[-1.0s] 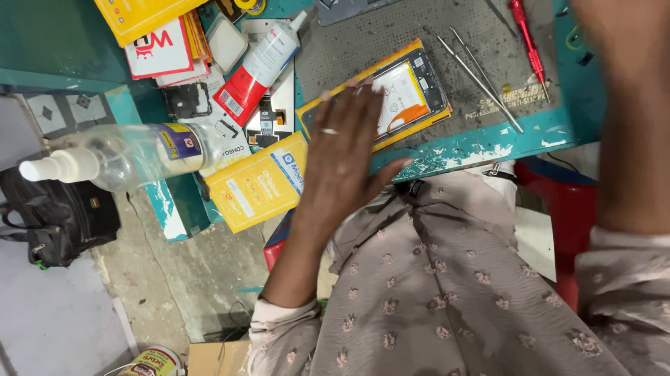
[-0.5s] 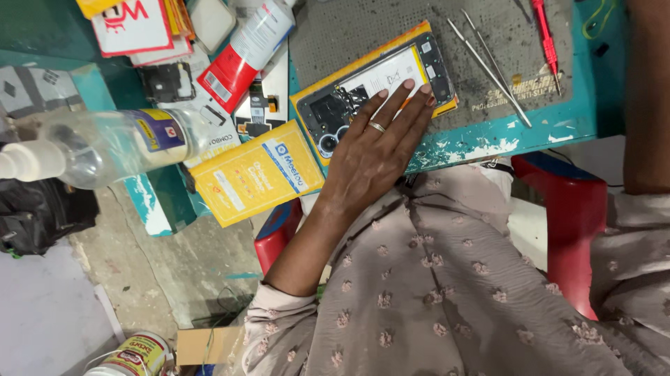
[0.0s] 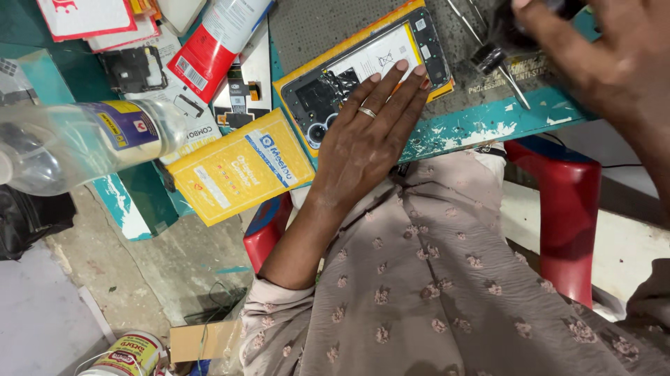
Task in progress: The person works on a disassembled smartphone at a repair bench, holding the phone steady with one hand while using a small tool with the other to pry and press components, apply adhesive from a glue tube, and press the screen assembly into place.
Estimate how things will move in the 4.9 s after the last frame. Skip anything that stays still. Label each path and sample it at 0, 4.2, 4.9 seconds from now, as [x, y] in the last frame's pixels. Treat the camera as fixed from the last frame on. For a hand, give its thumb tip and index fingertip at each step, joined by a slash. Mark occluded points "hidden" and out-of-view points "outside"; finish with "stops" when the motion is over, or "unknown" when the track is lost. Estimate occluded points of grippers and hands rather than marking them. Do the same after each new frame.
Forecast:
metal tweezers: [492, 57] [535, 51] [537, 55]
right hand: [559, 31]/[540, 6] [528, 64]/[549, 26] [529, 69]/[548, 35]

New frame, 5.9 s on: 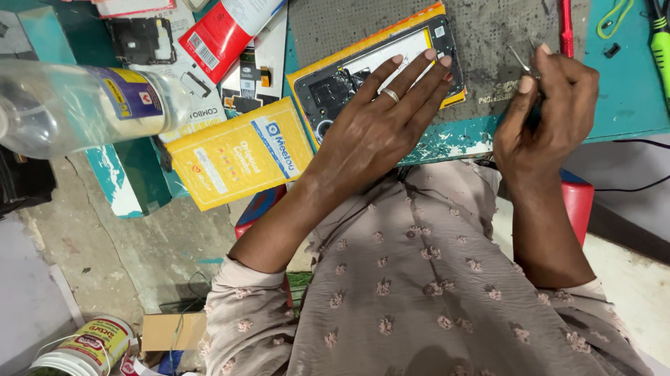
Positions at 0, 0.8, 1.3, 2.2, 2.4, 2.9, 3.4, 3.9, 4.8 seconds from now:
metal tweezers: [529, 69] [482, 98] [472, 92] [471, 72] [470, 70] [469, 64] [467, 58] [470, 57] hidden
left hand: [415, 116]/[442, 76] [412, 117]/[441, 76] [415, 118]/[439, 78] [420, 100]/[433, 83] [417, 98]/[435, 81] [414, 103]/[428, 88] [414, 103]/[430, 89] stops
right hand: [529, 79]/[543, 52] [471, 128]/[466, 85] [468, 111]/[453, 70] [459, 97]/[451, 47] [459, 101]/[451, 53] [453, 79]/[445, 30] [454, 77]/[446, 30] [454, 77]/[447, 28] [468, 65]/[450, 30]

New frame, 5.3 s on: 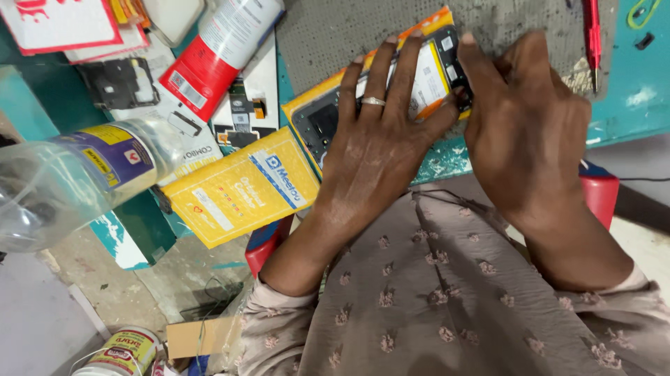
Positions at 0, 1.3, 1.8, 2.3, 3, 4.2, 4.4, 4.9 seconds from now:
flat yellow packet: [301, 101] [466, 111] stops
metal tweezers: hidden [495, 104] [470, 71] [468, 67] [466, 62] [506, 106] [505, 107] hidden
right hand: [482, 82]/[467, 35] [505, 125]/[504, 100] [485, 110]/[474, 76] [487, 114]/[477, 82] [479, 110]/[471, 70] stops

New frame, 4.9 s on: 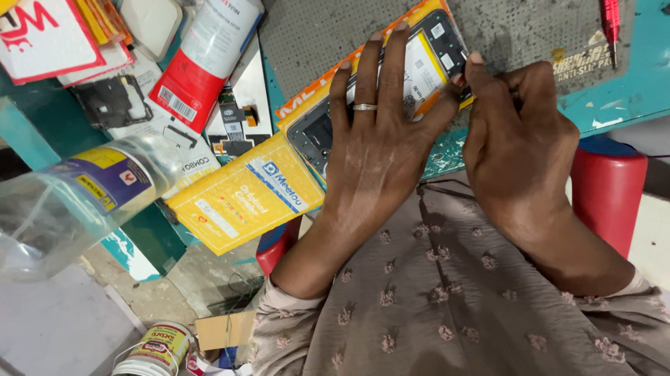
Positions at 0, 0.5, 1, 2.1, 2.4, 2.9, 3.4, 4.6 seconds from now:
disassembled smartphone: [378, 96] [378, 96] [377, 94] [382, 91] [384, 92] [381, 92] [374, 86] [397, 71]
flat yellow packet: [466, 102] [466, 102] [295, 113] [470, 99] [468, 101] [463, 107] [432, 128] [413, 127]
orange and white printed packet: [304, 99] [304, 99] [304, 99] [304, 99] [304, 99] [363, 51] [441, 13] [474, 26]
metal tweezers: hidden hidden hidden hidden [498, 87] [497, 89] [546, 65] [547, 139]
left hand: [423, 108]/[449, 85] [425, 110]/[450, 84] [427, 111]/[450, 85] [428, 109]/[460, 73] [432, 120]/[459, 76] [430, 112]/[459, 77] [423, 147]/[433, 22] [353, 122]/[407, 5]
right hand: [481, 97]/[471, 58] [475, 86]/[466, 37] [478, 57]/[463, 28] [527, 38]/[518, 13] [524, 125]/[510, 87] [533, 108]/[517, 80] [533, 87]/[490, 90] [509, 134]/[498, 114]

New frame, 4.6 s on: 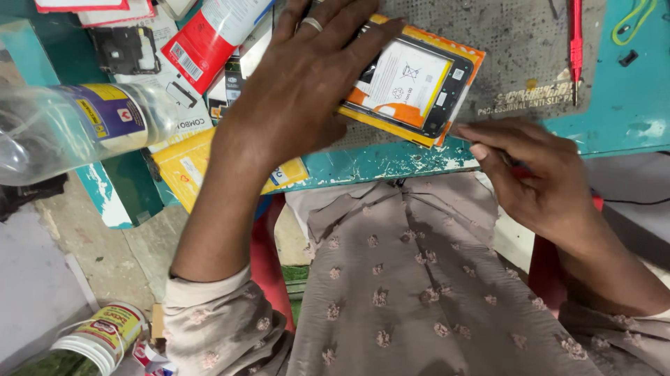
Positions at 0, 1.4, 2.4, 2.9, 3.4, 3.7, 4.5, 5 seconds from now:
flat yellow packet: [393, 128] [403, 132] [420, 139] [437, 127] stops
orange and white printed packet: [455, 48] [453, 44] [450, 47] [344, 23] stops
metal tweezers: [505, 157] [545, 62] [502, 87] [519, 59] stops
small black brush: hidden hidden hidden hidden hidden [484, 38] [469, 154] [498, 110]
left hand: [341, 117]/[399, 17] [415, 139]/[410, 53] [412, 134]/[405, 50] [430, 129]/[386, 59] [414, 129]/[438, 90] stops
right hand: [475, 149]/[467, 129] [485, 127]/[451, 124] [479, 105]/[463, 94] [661, 56]/outside outside [504, 113]/[503, 79] [499, 212]/[487, 163] [505, 170]/[500, 129]

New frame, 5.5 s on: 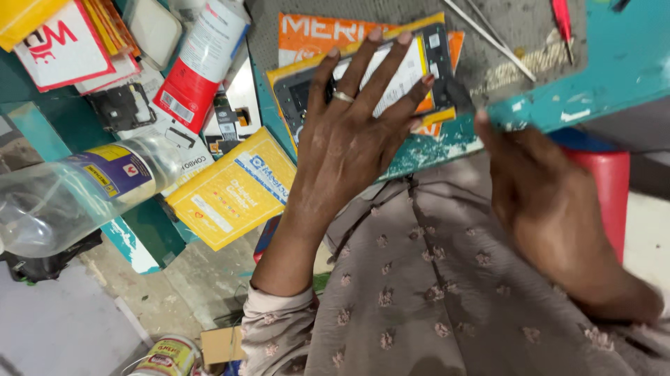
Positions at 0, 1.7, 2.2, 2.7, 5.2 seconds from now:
disassembled smartphone: [364, 87] [364, 68] [356, 61] stops
flat yellow packet: [440, 116] [417, 97] [436, 80] stops
orange and white printed packet: [317, 33] outside [435, 5] stops
small black brush: [461, 99] [488, 89] hidden hidden hidden
left hand: [418, 123]/[430, 79] [386, 125]/[353, 22] [404, 110]/[436, 61] [404, 105]/[422, 70] [403, 110]/[415, 82]
right hand: [499, 149]/[476, 103] [458, 74]/[473, 33] unknown

